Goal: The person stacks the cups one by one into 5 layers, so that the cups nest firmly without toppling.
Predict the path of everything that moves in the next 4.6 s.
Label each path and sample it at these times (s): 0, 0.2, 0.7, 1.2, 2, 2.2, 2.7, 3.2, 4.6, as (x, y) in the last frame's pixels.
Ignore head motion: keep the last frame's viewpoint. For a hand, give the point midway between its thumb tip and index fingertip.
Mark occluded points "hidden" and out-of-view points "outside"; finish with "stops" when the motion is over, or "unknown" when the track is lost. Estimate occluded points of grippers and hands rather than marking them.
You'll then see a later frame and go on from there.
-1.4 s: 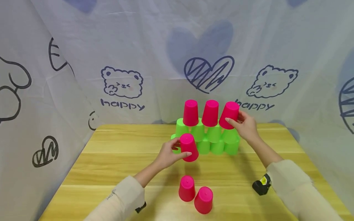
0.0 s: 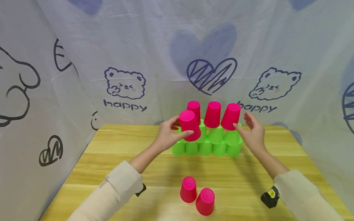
pink plastic cup: (190, 126) (189, 124) (192, 118) (195, 108) (198, 100) (199, 97) (200, 95) (202, 94) (204, 94)
pink plastic cup: (205, 201) (205, 201) (205, 201) (205, 201) (205, 201) (204, 201) (204, 201) (205, 201) (217, 155)
left hand: (187, 125) (187, 123) (189, 117) (193, 108) (196, 99) (197, 97) (199, 95) (200, 94) (195, 93)
right hand: (235, 118) (236, 124) (228, 142) (216, 170) (206, 190) (205, 193) (203, 194) (203, 195) (215, 155)

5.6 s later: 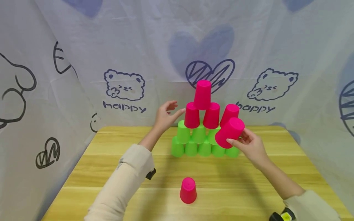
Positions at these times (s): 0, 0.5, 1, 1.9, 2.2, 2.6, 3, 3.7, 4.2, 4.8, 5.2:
pink plastic cup: (230, 133) (234, 123) (235, 115) (233, 99) (230, 96) (225, 97) stops
pink plastic cup: (188, 190) (188, 190) (188, 190) (188, 190) (188, 190) (188, 190) (188, 190) (188, 191) (189, 189) (189, 174) (185, 160)
left hand: (180, 106) (177, 121) (176, 134) (176, 169) (175, 174) (179, 181) (183, 184) (188, 186) (188, 186) (187, 172) (184, 159)
right hand: (226, 133) (229, 124) (229, 117) (228, 99) (226, 97) (222, 97) stops

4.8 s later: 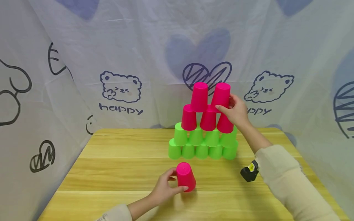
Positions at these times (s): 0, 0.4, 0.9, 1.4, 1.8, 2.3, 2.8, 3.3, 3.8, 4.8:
pink plastic cup: (186, 177) (183, 163) (181, 139) (185, 124) (190, 112) (201, 98) (204, 93) (207, 77) (207, 74) (212, 72)
left hand: (184, 175) (181, 162) (179, 140) (182, 126) (188, 115) (198, 102) (202, 96) (204, 81) (205, 79) (208, 79)

